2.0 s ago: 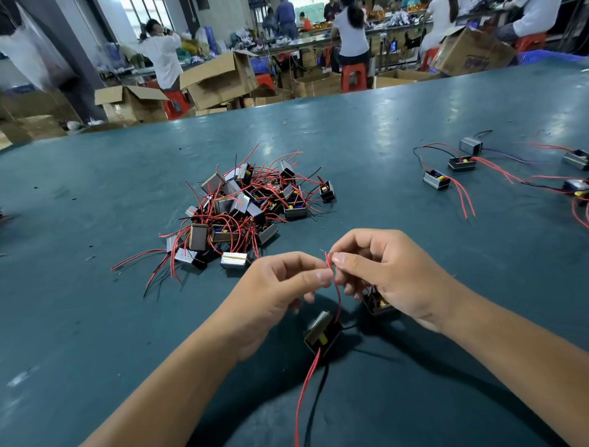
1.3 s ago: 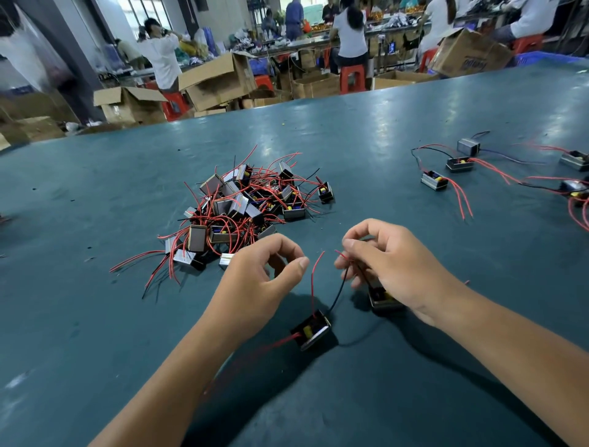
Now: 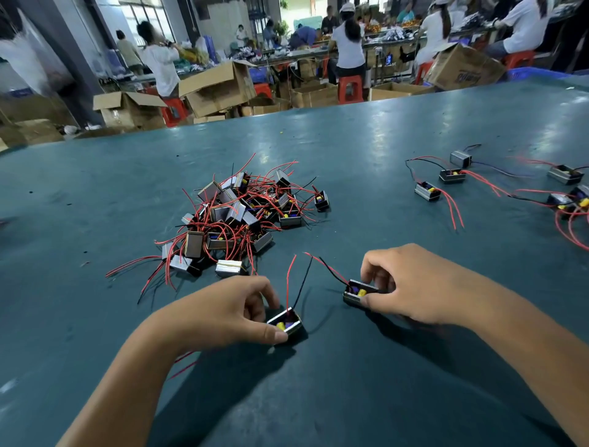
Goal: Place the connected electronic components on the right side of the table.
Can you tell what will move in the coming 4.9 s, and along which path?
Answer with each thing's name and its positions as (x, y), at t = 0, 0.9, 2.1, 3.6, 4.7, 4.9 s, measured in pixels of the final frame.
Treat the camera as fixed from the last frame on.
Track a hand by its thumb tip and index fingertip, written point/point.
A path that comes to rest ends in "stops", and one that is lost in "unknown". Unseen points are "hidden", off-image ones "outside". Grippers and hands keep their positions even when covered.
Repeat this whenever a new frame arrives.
small black and silver wired module: (284, 324) (338, 302) (427, 184) stops
small black and silver wired module: (361, 294) (356, 293) (424, 177) stops
small black and silver wired module: (321, 200) (321, 200) (321, 200) (353, 274) (349, 280) (349, 280)
small black and silver wired module: (229, 267) (229, 267) (229, 267) (229, 267) (240, 226) (237, 249)
left hand: (289, 337)/(278, 311) (325, 303)/(325, 317) (293, 266)/(293, 275) (221, 232)/(228, 238) (238, 234)/(235, 223) (242, 256)/(234, 252)
right hand: (353, 299)/(369, 287) (320, 300)/(360, 287) (328, 211)/(327, 199) (337, 291)/(358, 265) (350, 263)/(356, 226) (353, 261)/(358, 226)

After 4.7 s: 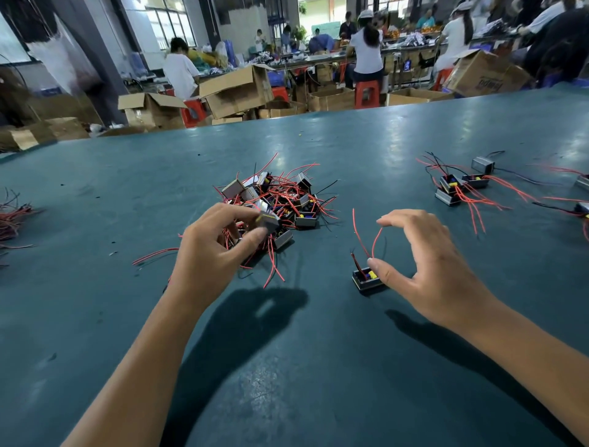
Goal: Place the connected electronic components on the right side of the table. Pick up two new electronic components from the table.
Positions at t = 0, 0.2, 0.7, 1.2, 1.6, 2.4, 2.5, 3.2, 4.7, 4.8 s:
small black and silver wired module: (266, 221) (261, 243) (259, 285) (251, 278) (255, 279) (257, 277) (255, 275) hidden (228, 267) (228, 267)
small black and silver wired module: (306, 220) (306, 220) (306, 220) (306, 220) (306, 220) (306, 220) (306, 220) (310, 219) (292, 297) (292, 297)
left hand: (263, 229)/(262, 219) (265, 251)/(259, 246) (261, 294)/(263, 279) (256, 291)/(247, 273) (257, 284)/(248, 272) (254, 287)/(254, 279) (251, 287)/(251, 277) (306, 219)/(304, 204) (303, 288)/(305, 285) (301, 289)/(304, 286)
right hand: (372, 262)/(378, 226) (374, 259)/(380, 226) (375, 261)/(379, 232) (373, 261)/(379, 235) (375, 262)/(377, 236) (375, 263)/(377, 241) (376, 262)/(378, 241) (381, 267)/(372, 249) (382, 256)/(376, 240) (384, 255)/(375, 239)

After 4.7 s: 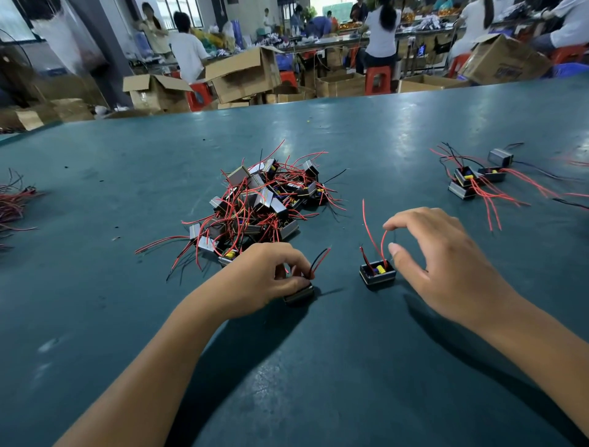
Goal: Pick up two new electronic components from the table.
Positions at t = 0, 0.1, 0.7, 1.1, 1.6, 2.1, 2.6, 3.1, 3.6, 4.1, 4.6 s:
small black and silver wired module: (297, 290) (297, 290) (299, 294) (301, 296) (303, 301) (303, 301) (304, 301) (302, 301) (303, 302) (294, 293) (293, 291)
left hand: (308, 281)/(311, 278) (307, 282)/(310, 279) (307, 282)/(307, 281) (310, 281)/(305, 280) (317, 276)/(310, 267) (312, 275)/(324, 271) (314, 275)/(323, 269) (314, 277)/(327, 272) (309, 282)/(323, 295) (297, 272)/(313, 282) (301, 270)/(312, 262)
right hand: (393, 251)/(387, 234) (394, 250)/(386, 233) (376, 265)/(373, 253) (367, 268)/(371, 268) (368, 272)/(377, 271) (376, 270)/(375, 272) (379, 267)/(385, 268) (373, 258)/(383, 270) (366, 264)/(380, 253) (370, 287)/(373, 278) (370, 289)/(366, 272)

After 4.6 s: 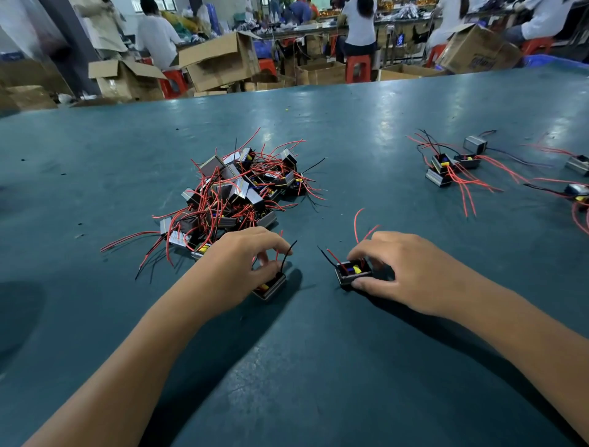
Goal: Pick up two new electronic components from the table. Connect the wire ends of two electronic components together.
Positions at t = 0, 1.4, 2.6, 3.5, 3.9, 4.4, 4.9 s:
small black and silver wired module: (353, 271) (358, 245) (354, 268) (363, 300) (367, 274) (372, 244) (370, 253)
small black and silver wired module: (270, 285) (275, 285) (291, 290) (297, 287) (301, 292) (300, 294) (298, 289)
left hand: (279, 263)/(290, 254) (283, 294)/(276, 270) (304, 301)/(304, 271) (318, 295)/(324, 292) (323, 284)/(329, 272) (326, 285)/(329, 265) (324, 284)/(325, 269)
right hand: (349, 280)/(345, 262) (363, 260)/(364, 244) (323, 271)/(332, 274) (336, 258)/(343, 271) (353, 240)/(340, 239) (349, 242)/(350, 240) (350, 255)/(354, 256)

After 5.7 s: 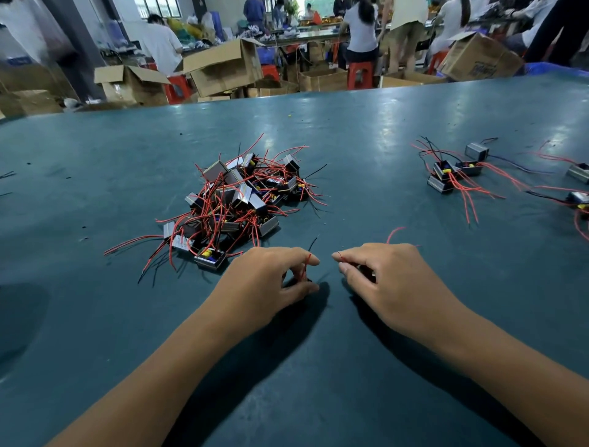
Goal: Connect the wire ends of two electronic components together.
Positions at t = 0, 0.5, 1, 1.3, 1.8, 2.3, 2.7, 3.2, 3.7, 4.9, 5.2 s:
small black and silver wired module: (366, 274) (358, 283) (358, 287) (355, 289) hidden hidden hidden (359, 289) stops
small black and silver wired module: (294, 284) (297, 293) (295, 295) (295, 295) (294, 296) (294, 296) (299, 297) (301, 298) (302, 298) (301, 302) (303, 304)
left hand: (318, 285)/(318, 264) (318, 264)/(324, 262) (324, 268)/(326, 278) (324, 270)/(326, 278) (325, 273)/(327, 279) (321, 267)/(321, 275) (322, 269)/(325, 276) (326, 268)/(324, 275) (324, 266)/(323, 274) (325, 267)/(323, 279) (327, 269)/(327, 279)
right hand: (342, 263)/(334, 261) (335, 263)/(324, 250) (336, 260)/(335, 262) (332, 263)/(338, 272) (338, 268)/(342, 277) (346, 258)/(336, 260) (335, 260)/(330, 261) (336, 259)/(331, 262) (335, 258)/(330, 261) (330, 262)/(330, 263) (330, 261)/(330, 267)

